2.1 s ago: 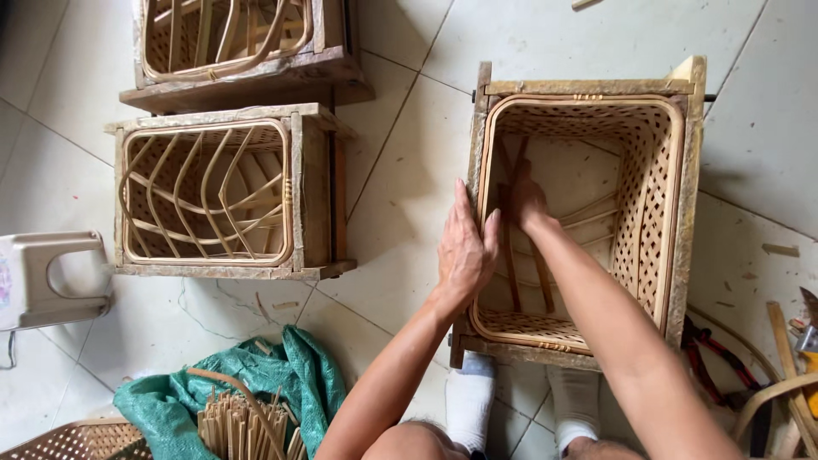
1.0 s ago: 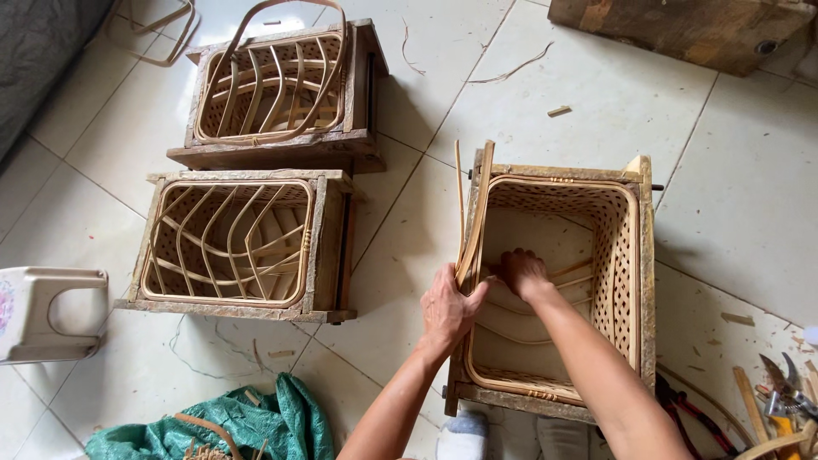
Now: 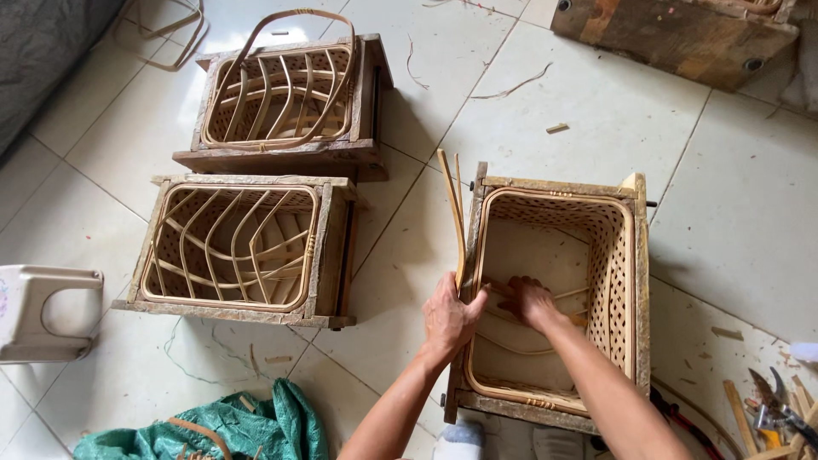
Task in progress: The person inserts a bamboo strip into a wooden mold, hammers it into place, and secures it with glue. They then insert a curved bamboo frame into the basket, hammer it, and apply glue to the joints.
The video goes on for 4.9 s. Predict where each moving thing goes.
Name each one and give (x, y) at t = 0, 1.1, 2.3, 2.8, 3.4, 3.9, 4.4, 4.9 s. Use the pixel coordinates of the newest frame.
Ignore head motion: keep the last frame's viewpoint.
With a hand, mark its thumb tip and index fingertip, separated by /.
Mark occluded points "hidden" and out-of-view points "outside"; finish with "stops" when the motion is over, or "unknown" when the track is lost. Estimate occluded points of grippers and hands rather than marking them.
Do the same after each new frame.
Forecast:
wooden mold with woven basket: (552, 296) (552, 296) (552, 296) (552, 296) (552, 296) (552, 296) (543, 299) (559, 279)
bunch of short bamboo strips: (456, 230) (459, 228) (447, 229) (535, 284) (383, 303) (363, 370) (462, 386) (462, 386)
left hand: (484, 289)/(459, 284) (484, 290)/(461, 281) (478, 290)/(455, 282) (534, 344)/(515, 325) (419, 349)/(424, 345) (370, 408)/(355, 390) (499, 440)/(503, 387) (519, 394)/(520, 362)
right hand: (502, 303)/(496, 285) (494, 324)/(500, 310) (505, 305)/(514, 314) (537, 266)/(516, 268) (540, 319)/(546, 261) (607, 425)/(668, 385) (610, 452)/(634, 436) (651, 427)/(654, 399)

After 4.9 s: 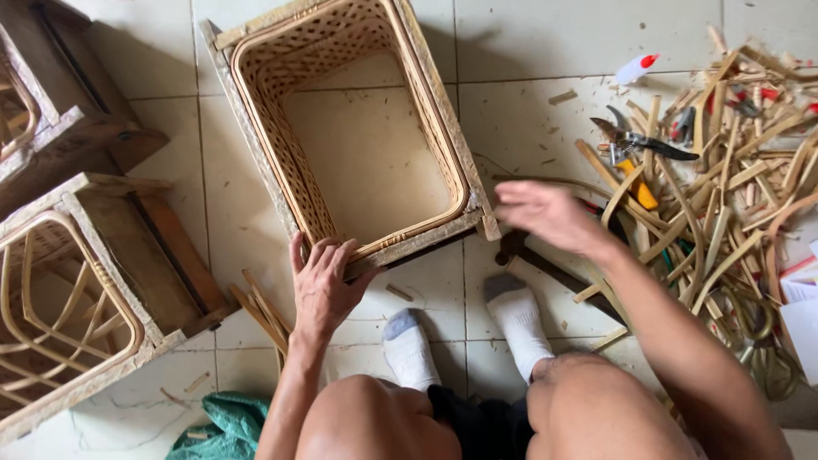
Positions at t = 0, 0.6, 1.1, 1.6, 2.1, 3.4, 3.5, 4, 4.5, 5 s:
wooden mold with woven basket: (348, 134) (342, 113) (348, 124) (348, 140) (358, 144) (343, 145) (345, 149) (372, 149) (370, 150) (363, 155)
dark metal socket wrench: hidden (657, 207) (657, 207) (639, 207) (761, 235) (554, 175) (551, 185) (509, 244) (503, 252) (495, 249)
left hand: (377, 271)/(356, 244) (370, 267)/(347, 248) (374, 274)/(348, 258) (374, 281)/(350, 264) (375, 300)/(313, 267) (336, 305)/(331, 305) (337, 306)/(332, 308) (343, 312)/(336, 307) (329, 313)/(325, 310) (330, 322)/(322, 316)
right hand: (509, 220)/(507, 191) (562, 263)/(567, 245) (624, 241)/(625, 228) (595, 241)/(591, 222) (640, 199)/(623, 207) (503, 242)/(491, 240) (501, 249)/(505, 257) (524, 254)/(521, 238) (529, 239)/(542, 242) (523, 256)/(520, 249)

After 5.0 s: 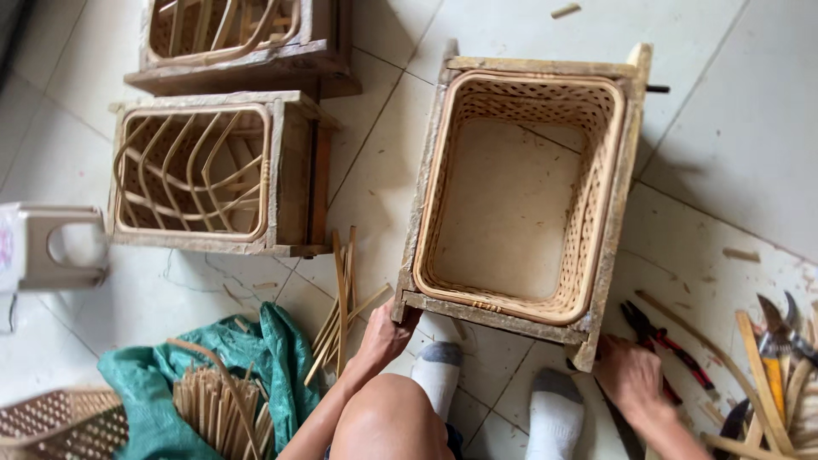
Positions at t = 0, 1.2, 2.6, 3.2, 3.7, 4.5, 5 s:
wooden mold with woven basket: (521, 198) (492, 219) (495, 212) (503, 210) (507, 213) (500, 224) (491, 209)
dark metal socket wrench: (605, 349) (637, 113) (608, 131) (619, 134) (637, 133) (628, 116) (680, 236)
left hand: (416, 315)/(410, 306) (445, 80)/(446, 98) (438, 81)/(432, 96) (442, 77)/(439, 99) (442, 77)/(438, 101) (446, 72)/(448, 93) (436, 94)/(423, 133)
right hand: (603, 357)/(603, 348) (618, 115)/(609, 116) (603, 121)/(609, 136) (600, 131)/(612, 140) (623, 121)/(617, 134) (649, 111)/(636, 103) (677, 246)/(688, 224)

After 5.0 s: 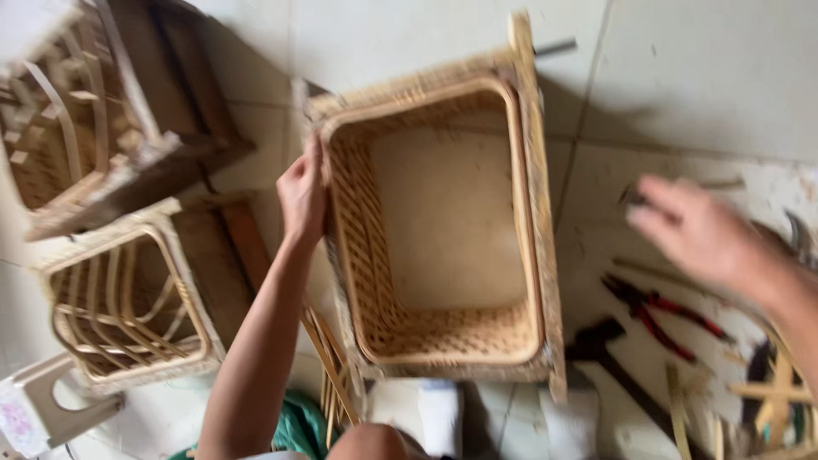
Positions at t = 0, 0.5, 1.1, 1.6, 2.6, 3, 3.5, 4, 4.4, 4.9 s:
wooden mold with woven basket: (435, 224) (417, 206) (463, 200) (475, 198) (465, 193) (451, 203) (460, 210) (444, 189) (464, 190) (465, 198)
dark metal socket wrench: (642, 201) (607, 343) (596, 332) (630, 313) (620, 324) (614, 295) (660, 291) hidden hidden hidden
left hand: (313, 141)/(327, 179) (400, 376)/(390, 365) (395, 349)/(389, 347) (391, 355)/(385, 345) (397, 347)/(388, 327) (386, 353)/(381, 337) (397, 350)/(392, 339) (412, 350)/(402, 338) stops
right hand: (639, 218)/(647, 181) (617, 352)/(607, 324) (572, 341)/(590, 331) (598, 318)/(627, 309) (600, 341)/(621, 331) (646, 308)/(638, 304) (676, 311)/(674, 286) (604, 332)/(631, 341) (611, 345)/(607, 324) (644, 335)/(645, 331)

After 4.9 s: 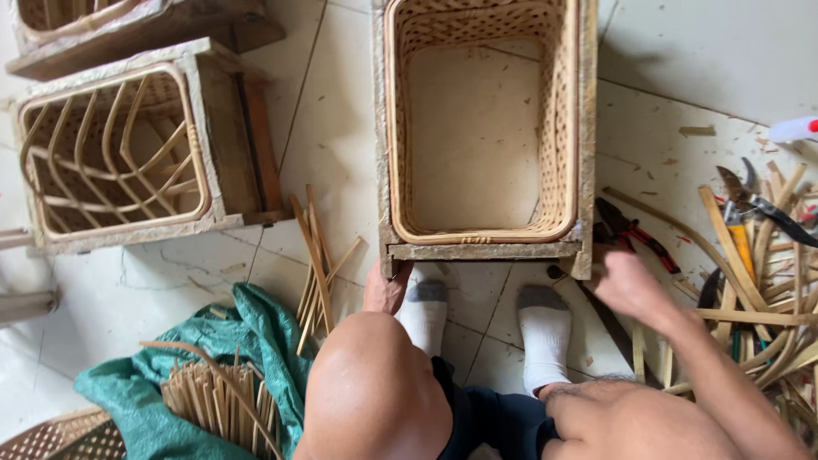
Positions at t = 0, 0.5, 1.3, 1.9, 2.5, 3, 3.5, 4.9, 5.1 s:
wooden mold with woven basket: (486, 121) (483, 123) (482, 129) (471, 127) (440, 124) (475, 135) (478, 140) (496, 76) (491, 86)
long thin curved bamboo strip: hidden hidden hidden hidden hidden hidden hidden outside (481, 56)
left hand: (406, 259)/(397, 249) (407, 261)/(399, 248) (421, 272)/(413, 254) (408, 267)/(402, 256) (349, 292)/(336, 278) outside/(381, 3) outside/(387, 18) (399, 75)/(357, 50) (407, 74)/(361, 48)
right hand: (613, 279)/(613, 279) (614, 249)/(600, 254) (600, 279)/(598, 277) (593, 279)/(607, 279) (575, 33)/outside outside outside (435, 36)/(436, 81) (469, 17)/(456, 74)

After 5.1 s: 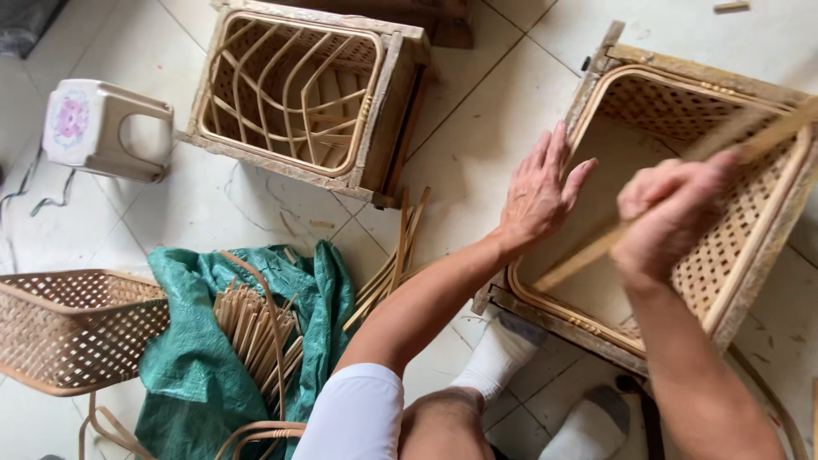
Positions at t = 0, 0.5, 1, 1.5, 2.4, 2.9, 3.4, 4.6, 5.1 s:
wooden mold with woven basket: (671, 211) (671, 211) (671, 211) (665, 210) (675, 190) (681, 179) (695, 181) (718, 184) (709, 211)
long thin curved bamboo strip: (684, 194) (506, 253) (315, 102) stops
hammer: (649, 415) (649, 415) (649, 415) (649, 415) (649, 415) (644, 406) (714, 404) (729, 430) outside
left hand: (592, 166)/(559, 119) (464, 144)/(479, 131) (349, 145)/(334, 122) (505, 311)/(496, 296) (531, 272)/(521, 264) (534, 269)/(523, 260) (547, 283)/(540, 262) (611, 308)/(603, 275) (592, 316)/(575, 286)
right hand: (723, 177)/(660, 204) outside (799, 320)/(799, 303) (691, 397)/(681, 390) (688, 382)/(716, 381) (638, 429)/(650, 431) (702, 417)/(710, 396) (721, 447)/(740, 413) outside

